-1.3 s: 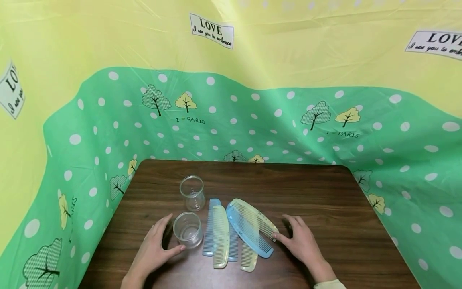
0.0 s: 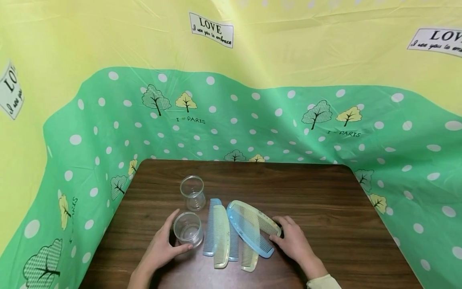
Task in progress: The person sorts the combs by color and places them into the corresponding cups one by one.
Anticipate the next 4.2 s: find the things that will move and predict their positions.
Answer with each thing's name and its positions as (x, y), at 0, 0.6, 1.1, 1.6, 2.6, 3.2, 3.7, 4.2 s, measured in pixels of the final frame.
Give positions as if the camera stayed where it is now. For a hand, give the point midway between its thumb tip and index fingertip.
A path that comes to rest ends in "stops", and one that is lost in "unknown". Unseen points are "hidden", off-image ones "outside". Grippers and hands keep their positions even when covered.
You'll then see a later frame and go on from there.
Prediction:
right hand: (279, 229) (280, 228) (280, 228) (281, 227) (279, 226) (278, 226) (277, 222) (277, 217)

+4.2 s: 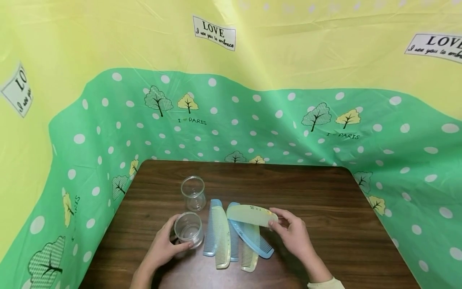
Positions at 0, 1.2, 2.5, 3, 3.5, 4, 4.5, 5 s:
pale yellow comb: (253, 215) (253, 210) (235, 205) (228, 208) (221, 211) (215, 212) (212, 213) (207, 215)
right hand: (278, 217) (281, 208) (267, 202) (258, 203) (248, 205) (240, 204) (234, 204) (229, 206)

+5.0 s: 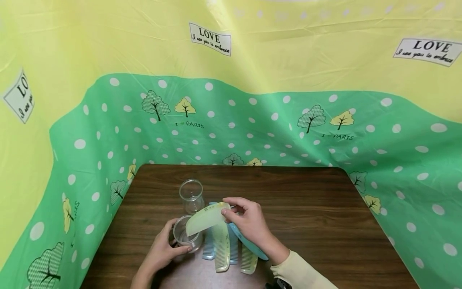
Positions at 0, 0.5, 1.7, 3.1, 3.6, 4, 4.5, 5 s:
pale yellow comb: (207, 218) (204, 219) (197, 224) stops
right hand: (228, 207) (225, 208) (213, 207) (209, 213) (211, 213) (215, 211) (221, 213) (222, 214)

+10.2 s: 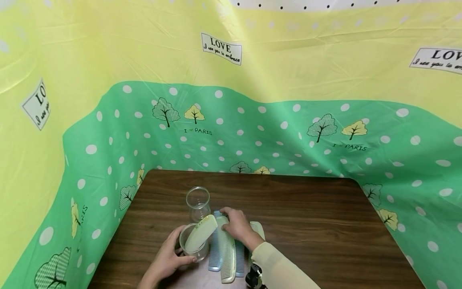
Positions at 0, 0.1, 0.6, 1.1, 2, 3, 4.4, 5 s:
pale yellow comb: (227, 249) (227, 249) (228, 248) (229, 248) (230, 249) (235, 248) (240, 246) (244, 243)
right hand: (228, 220) (228, 220) (229, 220) (232, 220) (240, 221) (247, 221) (254, 219) (260, 218)

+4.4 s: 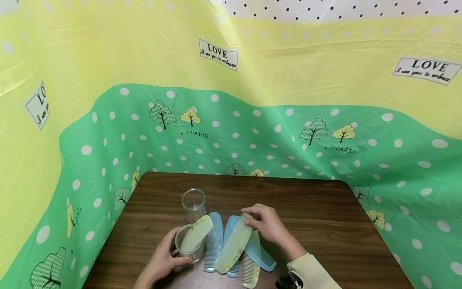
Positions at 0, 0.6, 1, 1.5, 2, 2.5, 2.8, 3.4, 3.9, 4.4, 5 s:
pale yellow comb: (235, 245) (239, 241) (242, 238) (245, 235) (248, 231) (249, 229) (246, 232) (240, 232) (234, 229) (231, 227) (225, 227)
right hand: (249, 219) (255, 218) (259, 215) (265, 211) (270, 208) (273, 205) (272, 206) (267, 207) (263, 206) (258, 208) (251, 208)

